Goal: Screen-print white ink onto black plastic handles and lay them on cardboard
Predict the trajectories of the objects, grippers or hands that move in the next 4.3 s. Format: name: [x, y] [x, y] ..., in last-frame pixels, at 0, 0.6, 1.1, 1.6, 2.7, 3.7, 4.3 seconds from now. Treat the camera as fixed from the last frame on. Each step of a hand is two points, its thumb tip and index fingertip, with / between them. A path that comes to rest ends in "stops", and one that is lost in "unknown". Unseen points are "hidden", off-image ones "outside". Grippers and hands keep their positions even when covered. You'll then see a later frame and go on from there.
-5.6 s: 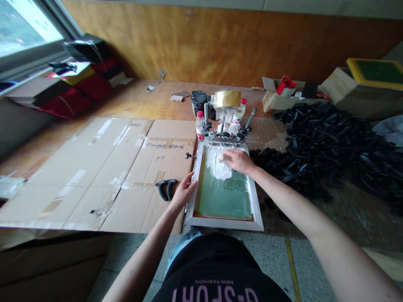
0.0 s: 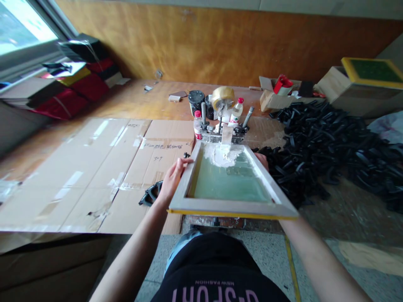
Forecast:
screen-printing frame with green mesh: [228, 179] [222, 185] [223, 184] [235, 152] [225, 141] stops
small ink-covered squeegee: [227, 136] [221, 170] [220, 161] [227, 129] stops
black plastic handle: [159, 186] [159, 186] [159, 186] [159, 186] [142, 188] [139, 183] [147, 177]
black plastic handle: [154, 190] [154, 190] [154, 190] [154, 190] [154, 190] [149, 185] [152, 179]
black plastic handle: [149, 195] [149, 195] [149, 195] [149, 195] [149, 195] [144, 186] [147, 179]
black plastic handle: [145, 200] [145, 200] [145, 200] [145, 200] hidden [129, 186] [132, 178]
black plastic handle: hidden hidden hidden [223, 169] hidden [124, 190] [126, 182]
left hand: [183, 160]/[193, 162] [195, 183]/[193, 175] [195, 183]/[192, 174] [181, 142]/[191, 143] unknown
right hand: [252, 157]/[247, 153] [225, 170]/[223, 172] [221, 163]/[218, 159] [246, 152]/[245, 150] [160, 200]/[164, 192] [159, 197]/[160, 188] [163, 198]/[163, 192]

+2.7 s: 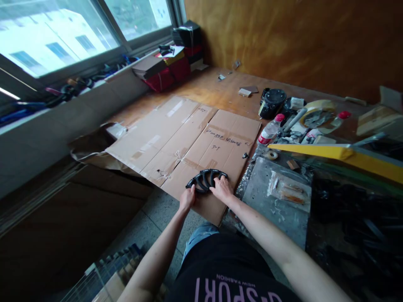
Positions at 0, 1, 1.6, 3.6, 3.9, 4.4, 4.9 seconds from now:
screen-printing frame with green mesh: [343, 157] [343, 157] [343, 157] [343, 157] [343, 157] [348, 172] [286, 207]
black plastic handle: [216, 176] [212, 170] [214, 165] [223, 115] stops
black plastic handle: [208, 178] [208, 170] [210, 166] [219, 113] stops
black plastic handle: [203, 180] [203, 169] [205, 164] [214, 112] stops
black plastic handle: hidden [196, 166] [198, 158] [210, 111] stops
black plastic handle: hidden [191, 166] [192, 160] [205, 111] stops
black plastic handle: hidden hidden hidden outside [332, 207] [299, 192] hidden
right hand: [211, 188]/[216, 182] [212, 185]/[214, 177] [215, 187]/[214, 181] [395, 252]/[383, 246] [317, 204]/[315, 200] [284, 195]/[285, 182] [347, 194]/[345, 185]

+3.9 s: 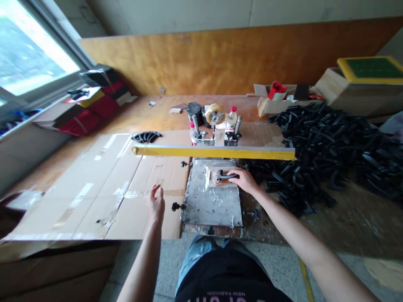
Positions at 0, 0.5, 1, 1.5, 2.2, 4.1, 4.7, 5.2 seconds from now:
screen-printing frame with green mesh: [215, 152] [223, 148] [219, 191] [216, 192] [214, 193] [217, 187] [212, 191] [211, 192]
small ink-covered squeegee: [219, 137] [219, 137] [219, 137] [215, 171] [215, 149] [215, 145] [213, 178] [211, 164]
black plastic handle: [227, 176] [214, 175] hidden hidden hidden [160, 196] stops
left hand: [161, 188]/[161, 185] [162, 150]/[170, 152] [177, 179]/[185, 178] [188, 190]/[188, 183] [182, 184]/[185, 178] [174, 174]/[184, 173] [189, 189]/[187, 182] [187, 188]/[186, 180]
right hand: [232, 178]/[230, 176] [212, 182]/[210, 172] [245, 161]/[244, 156] [218, 172]/[216, 173] [217, 154]/[214, 143] [240, 166]/[237, 162] [221, 178]/[218, 181] [214, 168]/[210, 163]

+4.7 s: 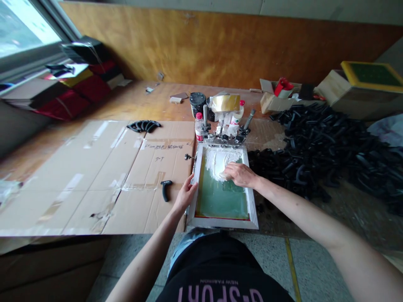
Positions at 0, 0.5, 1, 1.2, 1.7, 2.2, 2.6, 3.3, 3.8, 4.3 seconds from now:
screen-printing frame with green mesh: [223, 186] [225, 187] [244, 139] [242, 142] [242, 142] [242, 142] [244, 143] [223, 185] stops
small ink-covered squeegee: [224, 173] [223, 159] [229, 128] [229, 128] [229, 128] [229, 128] [229, 128] [229, 128] [224, 169] [225, 147]
black plastic handle: hidden hidden [226, 171] [226, 171] [199, 180] [159, 193] stops
black plastic handle: hidden hidden hidden hidden hidden [239, 169] [224, 171] hidden hidden hidden
left hand: [197, 183]/[194, 176] [197, 182]/[193, 174] [182, 137]/[199, 141] [203, 162]/[208, 163] unknown
right hand: [231, 173]/[227, 176] [224, 163]/[220, 157] [240, 166]/[238, 160] [231, 173]/[229, 170] [267, 174]/[261, 171] [245, 172]/[237, 167] [222, 176]/[220, 165] [234, 152]/[233, 141] [228, 172]/[226, 175] [225, 153]/[222, 142]

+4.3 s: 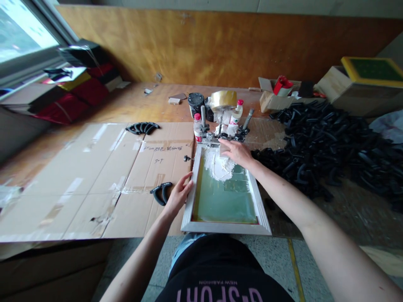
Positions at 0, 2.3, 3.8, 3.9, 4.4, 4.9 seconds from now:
screen-printing frame with green mesh: [224, 188] [225, 188] [241, 142] stops
small ink-covered squeegee: [224, 148] [227, 128] stops
black plastic handle: hidden hidden [226, 171] [223, 171] [187, 184] [150, 199]
left hand: [193, 181]/[193, 175] [196, 185]/[193, 177] [181, 144]/[194, 144] [198, 160]/[206, 162] unknown
right hand: [224, 153]/[221, 142] [237, 151]/[237, 140] [235, 168]/[235, 162] [227, 175]/[227, 172] [259, 171]/[252, 169] [243, 172]/[242, 166]

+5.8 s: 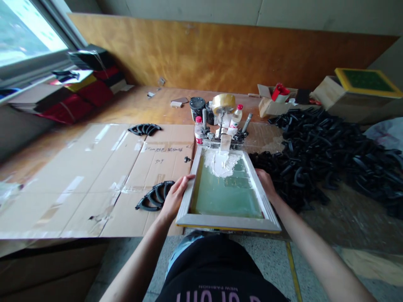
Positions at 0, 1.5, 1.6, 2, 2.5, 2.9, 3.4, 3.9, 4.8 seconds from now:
screen-printing frame with green mesh: [227, 187] [233, 168] [239, 150] [228, 139] stops
black plastic handle: [167, 188] [167, 188] [167, 188] [167, 188] [149, 191] [150, 185] [137, 186] [139, 182] [144, 136]
black plastic handle: [159, 193] [159, 193] [159, 193] [159, 193] [159, 193] [161, 189] [149, 191] [150, 186] [141, 138]
black plastic handle: [152, 199] [152, 199] [152, 199] [152, 199] [152, 199] [152, 199] [143, 193] [145, 188] [134, 137]
black plastic handle: [145, 206] [145, 206] [145, 206] [145, 206] [145, 206] [145, 206] [135, 196] [136, 190] [129, 137]
black plastic handle: hidden hidden [225, 173] [206, 182] [138, 222] [139, 215] [130, 202] [130, 196] [123, 141]
left hand: [187, 179]/[194, 178] [182, 155]/[191, 156] [182, 144]/[191, 145] [197, 186]/[206, 190] [136, 219]/[147, 226] [141, 213]/[151, 221] [138, 203]/[136, 204] [157, 197]/[151, 191] [149, 151]/[140, 145]
right hand: [253, 169]/[249, 167] [251, 146]/[250, 144] [244, 161]/[243, 158] [215, 186]/[211, 185] [160, 201]/[162, 195] [166, 197]/[167, 192] [158, 198]/[159, 198] [161, 204]/[157, 199] [162, 210]/[163, 202]

